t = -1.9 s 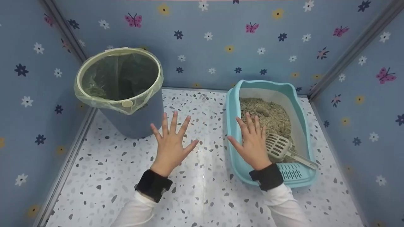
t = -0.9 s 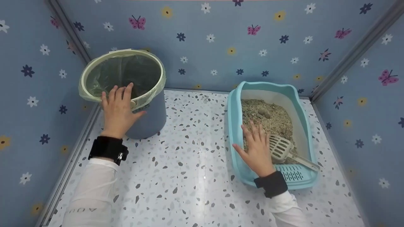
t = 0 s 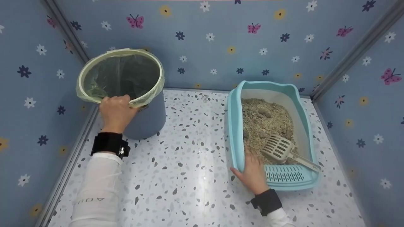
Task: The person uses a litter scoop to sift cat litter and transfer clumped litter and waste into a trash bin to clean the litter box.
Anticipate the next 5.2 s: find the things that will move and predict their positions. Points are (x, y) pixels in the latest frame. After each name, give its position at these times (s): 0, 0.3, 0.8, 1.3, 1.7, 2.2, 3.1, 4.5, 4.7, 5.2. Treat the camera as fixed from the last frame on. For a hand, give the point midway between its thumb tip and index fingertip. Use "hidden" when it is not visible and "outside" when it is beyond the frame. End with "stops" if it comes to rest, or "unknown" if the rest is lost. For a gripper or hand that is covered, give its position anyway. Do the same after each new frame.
blue trash bin with green liner: (124, 90) (125, 90) (128, 93) (132, 97) (138, 102) (145, 107) (161, 119) (186, 137) stops
left hand: (129, 104) (128, 105) (131, 110) (136, 116) (139, 121) (142, 130) (158, 146) (178, 175) (184, 175) (188, 178)

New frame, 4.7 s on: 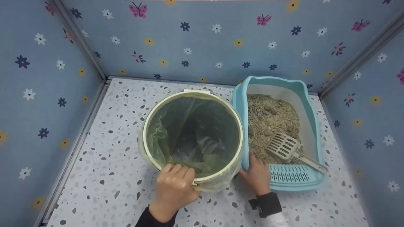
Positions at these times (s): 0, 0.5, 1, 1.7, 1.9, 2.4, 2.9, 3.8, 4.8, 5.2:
beige slotted litter scoop: (290, 149) (290, 149) (290, 149) (288, 149) (288, 149) (288, 149) (291, 141) (300, 134) (296, 136) (296, 139)
left hand: (188, 176) (192, 178) (193, 179) (193, 179) (193, 179) (194, 173) (207, 177) (272, 194) (272, 151) (273, 145)
right hand: (238, 154) (243, 152) (284, 145) (296, 155) (295, 156) (295, 154) (299, 151) (305, 144) (304, 146) (304, 149)

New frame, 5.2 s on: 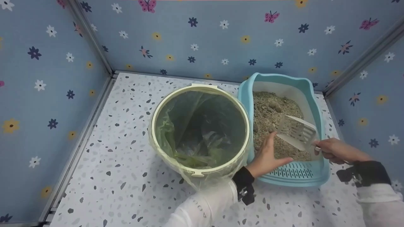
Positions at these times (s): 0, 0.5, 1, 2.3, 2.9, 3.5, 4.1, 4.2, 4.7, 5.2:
beige slotted litter scoop: (301, 134) (301, 140) (298, 143) (292, 148) (288, 147) (288, 151) (288, 147) (289, 146) (298, 139) (307, 139)
left hand: (278, 140) (281, 140) (280, 143) (266, 146) (267, 146) (269, 153) (272, 158) (273, 162) (271, 199) (216, 153)
right hand: (309, 146) (310, 150) (308, 152) (303, 153) (303, 152) (306, 152) (309, 148) (310, 146) (320, 141) (330, 140)

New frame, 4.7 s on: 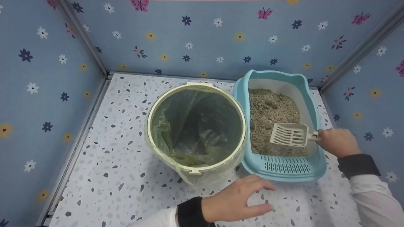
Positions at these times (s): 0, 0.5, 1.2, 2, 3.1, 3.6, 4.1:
beige slotted litter scoop: (294, 135) (303, 134) (306, 126) (300, 130) (277, 128) (270, 127) (263, 127)
left hand: (268, 195) (212, 151) (157, 91) (159, 99) stops
right hand: (316, 136) (325, 134) (328, 123) (319, 126) (290, 125) (278, 126) (273, 126)

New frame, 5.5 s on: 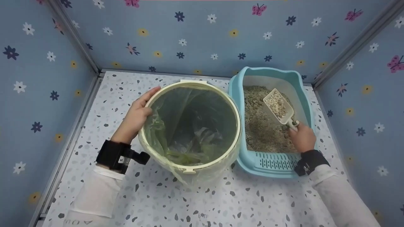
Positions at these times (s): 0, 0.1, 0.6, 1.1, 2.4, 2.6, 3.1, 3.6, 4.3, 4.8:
beige slotted litter scoop: (282, 109) (283, 108) (287, 106) (280, 115) (288, 115) (288, 114) (287, 108) (278, 101) (229, 102) (218, 110)
right hand: (287, 126) (288, 125) (290, 124) (297, 122) (295, 129) (298, 129) (305, 121) (300, 112) (260, 96) (249, 100)

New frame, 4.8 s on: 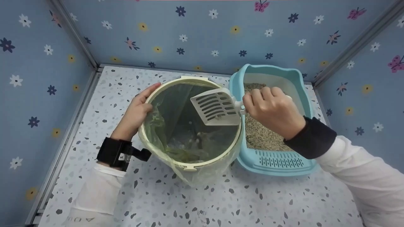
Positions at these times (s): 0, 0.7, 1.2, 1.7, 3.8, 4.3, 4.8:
beige slotted litter scoop: (220, 107) (241, 101) (275, 106) (285, 131) (286, 135) (282, 128) (283, 125)
right hand: (251, 97) (268, 101) (297, 112) (307, 136) (293, 141) (287, 133) (285, 133)

